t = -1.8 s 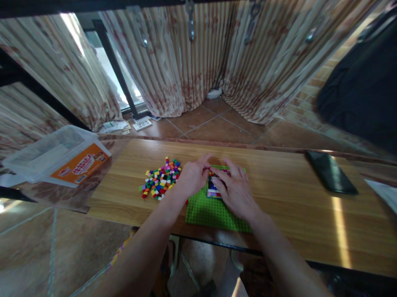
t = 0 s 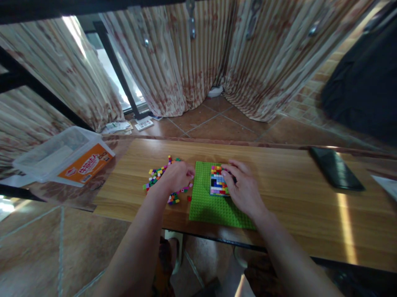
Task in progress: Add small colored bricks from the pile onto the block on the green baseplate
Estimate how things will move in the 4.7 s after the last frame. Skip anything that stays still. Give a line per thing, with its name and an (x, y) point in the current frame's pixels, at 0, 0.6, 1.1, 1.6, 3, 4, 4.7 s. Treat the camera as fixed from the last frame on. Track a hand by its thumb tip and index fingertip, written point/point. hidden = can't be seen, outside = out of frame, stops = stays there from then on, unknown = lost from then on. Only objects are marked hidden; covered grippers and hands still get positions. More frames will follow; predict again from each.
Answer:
small magenta brick: hidden hidden hidden (202, 169) (222, 169) stops
left hand: (189, 177)/(194, 181) (191, 177)/(195, 181) (195, 175)/(197, 180) (202, 172)/(204, 176) (220, 171)/(224, 171) (220, 171)/(223, 174) (220, 171)/(223, 175)
right hand: (224, 171)/(220, 167) (223, 171)/(219, 168) (223, 171)/(219, 167) (224, 170)/(220, 165) (236, 164)/(227, 162) (225, 168)/(222, 164) (224, 168)/(220, 164)

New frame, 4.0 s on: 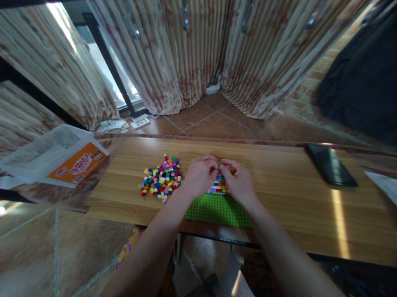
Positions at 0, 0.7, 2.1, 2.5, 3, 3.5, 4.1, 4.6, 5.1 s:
left hand: (216, 170)/(219, 172) (216, 170)/(219, 173) (178, 166)/(182, 165) (185, 170)/(188, 174) (166, 155)/(164, 154) (169, 155)/(172, 155) (174, 168)/(172, 174) (177, 161)/(173, 164) (173, 162)/(177, 160)

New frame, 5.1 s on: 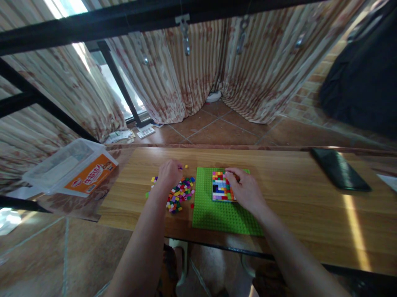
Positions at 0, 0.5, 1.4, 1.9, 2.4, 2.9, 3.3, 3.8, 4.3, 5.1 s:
small yellow brick: (187, 167) (187, 167) (187, 167) hidden hidden hidden (223, 175) hidden hidden (220, 174)
left hand: (179, 170)/(182, 168) (179, 166)/(184, 164) (178, 175)/(184, 177) (185, 167)/(189, 166) (210, 171)/(213, 171) (222, 175)/(227, 177) (220, 175)/(224, 174) (216, 175)/(221, 175) stops

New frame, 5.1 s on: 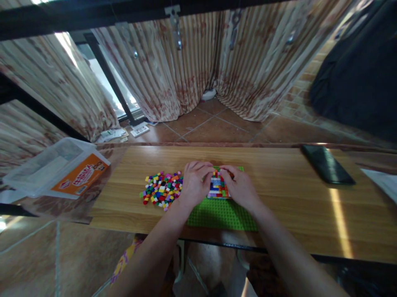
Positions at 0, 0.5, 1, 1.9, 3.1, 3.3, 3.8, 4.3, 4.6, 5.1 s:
small blue brick: hidden (187, 178) (193, 175) (205, 169) (215, 173) (215, 173) (216, 172) (217, 172) hidden hidden
left hand: (211, 173)/(216, 173) (180, 173)/(187, 173) (186, 180)/(190, 180) (207, 171)/(212, 170) (213, 176)/(219, 173) (213, 176)/(220, 173) (216, 175)/(219, 173) (216, 176)/(221, 168) (213, 176)/(219, 168) (202, 172)/(207, 166)

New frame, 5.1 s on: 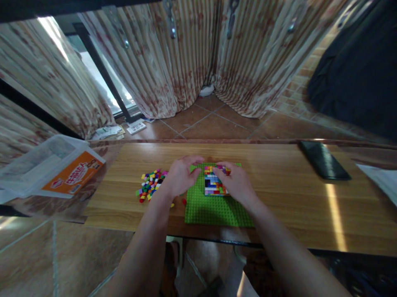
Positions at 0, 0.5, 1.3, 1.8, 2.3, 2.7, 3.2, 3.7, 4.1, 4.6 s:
small pink brick: hidden hidden (196, 167) (207, 170) stops
left hand: (199, 169)/(204, 162) (183, 189)/(185, 190) (194, 170)/(199, 172) (206, 170)/(209, 171) (206, 170)/(210, 164) (206, 169)/(208, 166) (209, 166)/(211, 172) (208, 166)/(211, 169) (194, 163)/(197, 170) (178, 186)/(184, 188)

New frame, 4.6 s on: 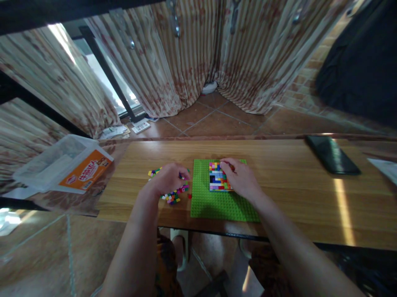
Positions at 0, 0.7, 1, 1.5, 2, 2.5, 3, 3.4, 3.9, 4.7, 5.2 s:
left hand: (184, 182)/(189, 184) (187, 179)/(189, 184) (194, 170)/(198, 174) (208, 167)/(211, 170) (214, 169)/(210, 167) (216, 170)/(210, 164) (216, 170)/(211, 163) (189, 156)/(189, 158) (186, 171)/(190, 172) (204, 163)/(210, 165) (213, 167)/(216, 168)

